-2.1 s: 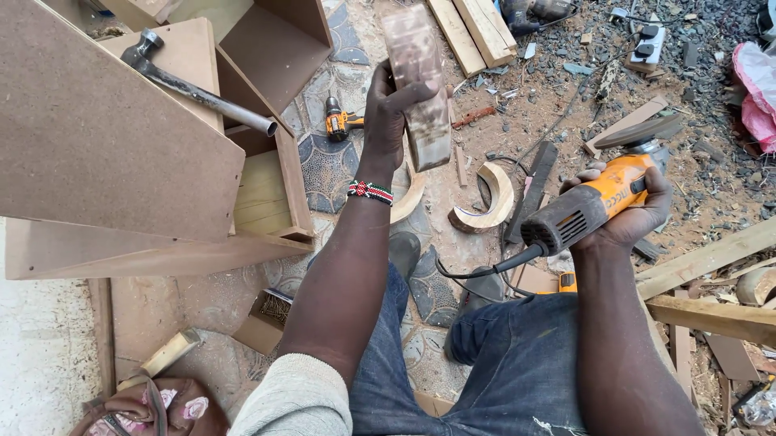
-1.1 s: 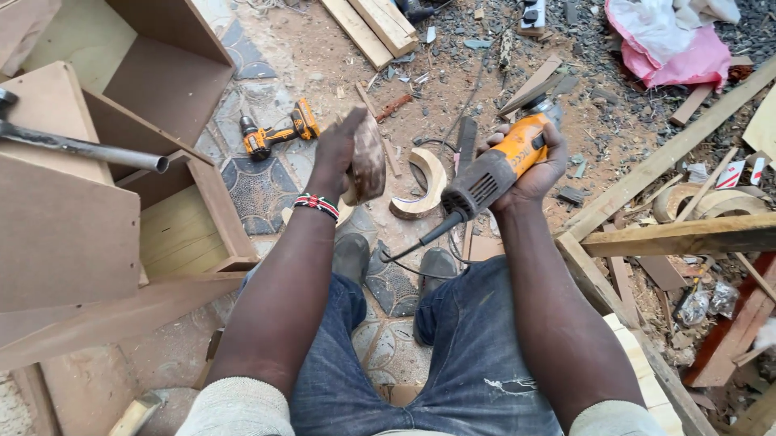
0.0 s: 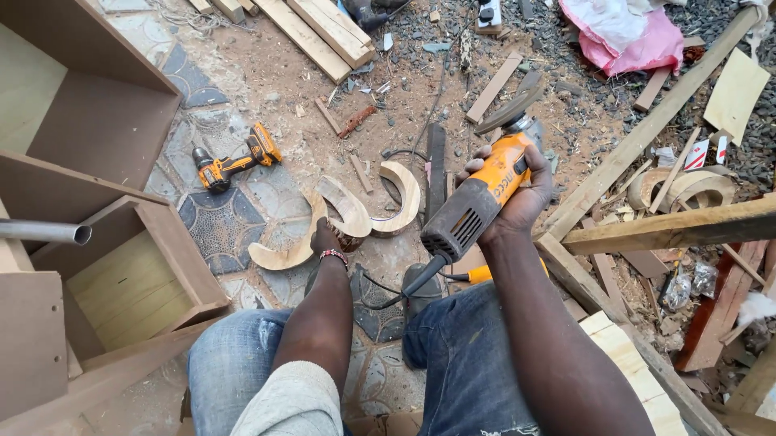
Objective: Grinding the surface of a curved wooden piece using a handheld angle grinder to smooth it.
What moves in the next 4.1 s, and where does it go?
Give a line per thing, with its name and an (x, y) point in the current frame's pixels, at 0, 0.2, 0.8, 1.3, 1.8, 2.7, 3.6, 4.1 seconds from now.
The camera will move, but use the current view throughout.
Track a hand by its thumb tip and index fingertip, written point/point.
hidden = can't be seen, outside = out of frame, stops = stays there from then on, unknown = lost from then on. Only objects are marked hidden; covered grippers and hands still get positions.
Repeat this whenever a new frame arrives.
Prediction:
orange angle grinder: (489, 188) (479, 184) (481, 180) (477, 183) (462, 193) (447, 221) (391, 239) (378, 233)
curved wooden piece with brown marks: (348, 208) (346, 209) (353, 181) (361, 191) (364, 210) stops
left hand: (321, 207)/(324, 218) (323, 207)/(316, 236) (346, 201)/(349, 204) (354, 222)/(344, 241) (391, 88)/(407, 66) (448, 129)/(409, 81) (383, 131)/(368, 142) (279, 94)/(317, 147)
right hand: (537, 144)/(502, 142) (528, 138)/(491, 138) (515, 141)/(486, 134) (515, 143)/(474, 126) (501, 158)/(438, 147) (483, 179)/(425, 148) (391, 188)/(378, 203) (384, 222)/(385, 197)

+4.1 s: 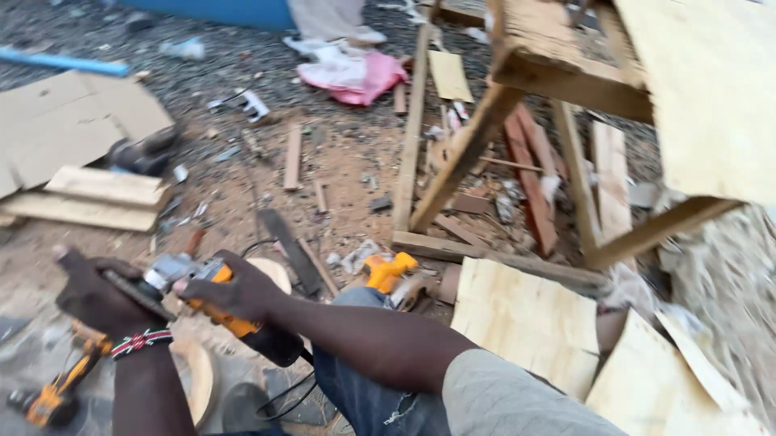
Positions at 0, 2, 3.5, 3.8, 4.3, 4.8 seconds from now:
orange angle grinder: (218, 305) (371, 337) (364, 400) (364, 378) (320, 384) (280, 348)
left hand: (51, 256)/(121, 275) (305, 246)/(313, 245) (414, 341)/(379, 285) (379, 402)/(327, 342) (338, 387)/(320, 362) (304, 351)/(295, 321)
right hand: (189, 293)/(214, 276) (399, 306)/(373, 301) (399, 333)/(343, 329) (404, 321)/(351, 332) (355, 426)/(346, 350) (494, 422)/(478, 403)

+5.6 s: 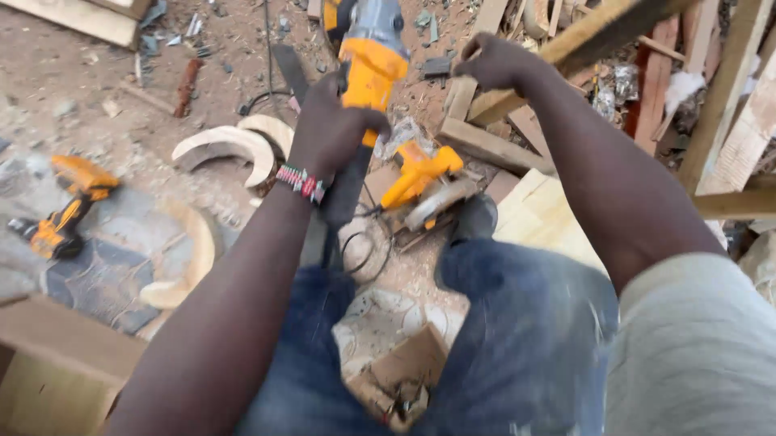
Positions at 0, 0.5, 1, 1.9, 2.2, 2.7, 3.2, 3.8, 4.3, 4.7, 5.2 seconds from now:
orange angle grinder: (364, 97) (351, 108) (369, 87) (426, 28) outside outside outside outside (391, 31) (359, 32) (361, 85)
white-sided curved wooden piece: outside outside outside outside outside outside outside outside outside outside (445, 84)
pair of pale curved wooden pieces: outside outside outside outside outside outside outside outside (481, 4) (484, 67) (489, 162)
left hand: (378, 135)/(359, 95) (367, 120)/(353, 110) (388, 104)/(382, 84) (432, 50)/(433, 45) (446, 9)/(443, 5) outside outside outside/(424, 8) (403, 20)/(400, 31) outside/(368, 3) (365, 84)/(367, 82)
right hand: (457, 73)/(468, 65) (454, 73)/(452, 81) (472, 124)/(460, 139) (520, 26)/(532, 31) (515, 23)/(539, 26) outside (500, 19)/(489, 22) outside outside/(475, 22) unknown

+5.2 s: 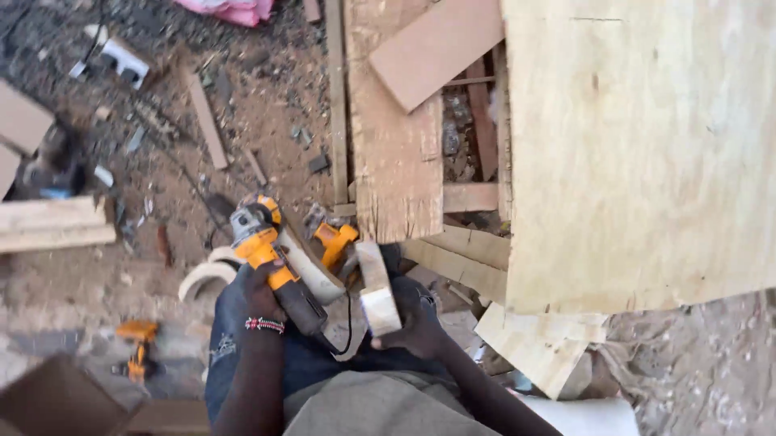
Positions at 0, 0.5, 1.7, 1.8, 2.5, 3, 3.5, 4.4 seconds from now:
orange angle grinder: (273, 264) (253, 313) (254, 327) (252, 324) (200, 312) (169, 338) (220, 369) (246, 394)
white-sided curved wooden piece: (310, 269) (277, 317) (255, 331) (252, 329) (229, 315) (213, 318) (163, 357) (132, 336)
pair of pale curved wooden pieces: (376, 291) (351, 282) (303, 283) stops
left hand: (274, 266)/(278, 256) (260, 318)/(258, 308) (257, 326)/(261, 319) (254, 322)/(258, 312) (197, 302)/(206, 299) (162, 331)/(164, 326) (229, 366)/(212, 338) (150, 382)/(78, 363)
right hand: (377, 347)/(380, 305) (358, 338)/(370, 301) (310, 304)/(318, 302) (288, 299)/(302, 300) (208, 299)/(233, 290) (179, 338)/(184, 315) (262, 414)/(238, 376) (229, 409)/(207, 374)

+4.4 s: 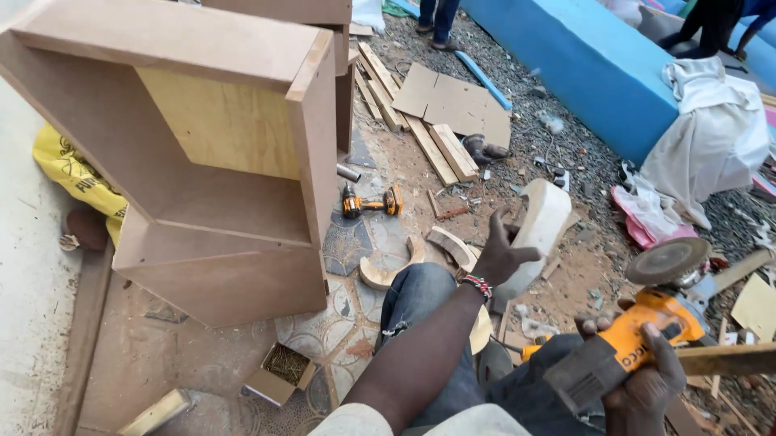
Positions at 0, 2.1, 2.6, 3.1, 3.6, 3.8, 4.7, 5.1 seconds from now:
orange angle grinder: (633, 339) hidden outside outside outside outside outside outside
white-sided curved wooden piece: (536, 236) (562, 316) (517, 384) (552, 372) (555, 368) (549, 369) (540, 373) (527, 374)
left hand: (534, 255)/(513, 207) (572, 319)/(570, 312) (561, 412)/(522, 384) (567, 365)/(520, 351) (560, 328)/(526, 348) (550, 324)/(525, 340) (534, 332)/(512, 349) (505, 332)/(507, 332)
right hand: (649, 331)/(629, 306) outside outside outside outside outside outside outside

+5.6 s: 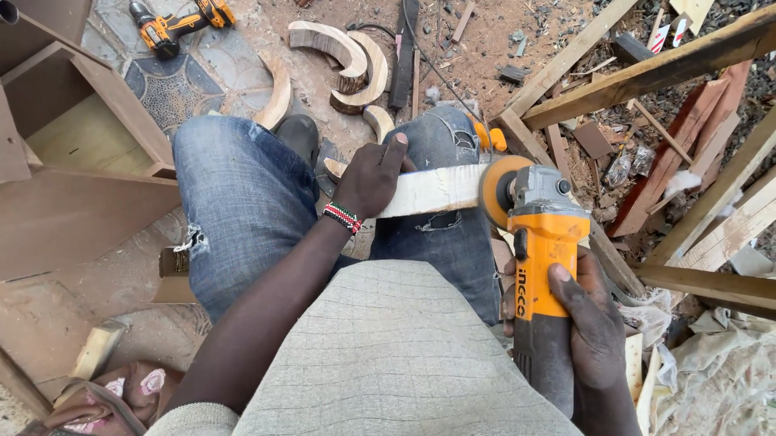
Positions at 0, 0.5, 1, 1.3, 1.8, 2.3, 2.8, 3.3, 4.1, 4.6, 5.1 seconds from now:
orange angle grinder: (543, 272) (508, 267) (501, 265) (523, 264) (500, 254) (525, 259) (515, 261) (513, 256) (517, 261) (510, 267) (518, 268)
white-sided curved wooden piece: (430, 190) (416, 194) (411, 196) (420, 198) (412, 198) (420, 199) (416, 199) (412, 200) (411, 196) stops
left hand: (402, 137)/(409, 180) (397, 150)/(406, 162) (392, 159)/(404, 166) (391, 162)/(402, 168) (390, 161)/(400, 164) (390, 161)/(400, 164) (388, 160)/(400, 163) (387, 160)/(398, 164) (385, 160)/(395, 166) stops
right hand: (561, 273)/(545, 241) (521, 275)/(516, 240) (515, 273)/(510, 237) (534, 265)/(530, 235) (513, 263)/(514, 227) (535, 265)/(536, 230) (527, 264)/(529, 232) (524, 263)/(529, 229) (531, 271)/(532, 239) (523, 282)/(525, 245) (526, 282)/(529, 246)

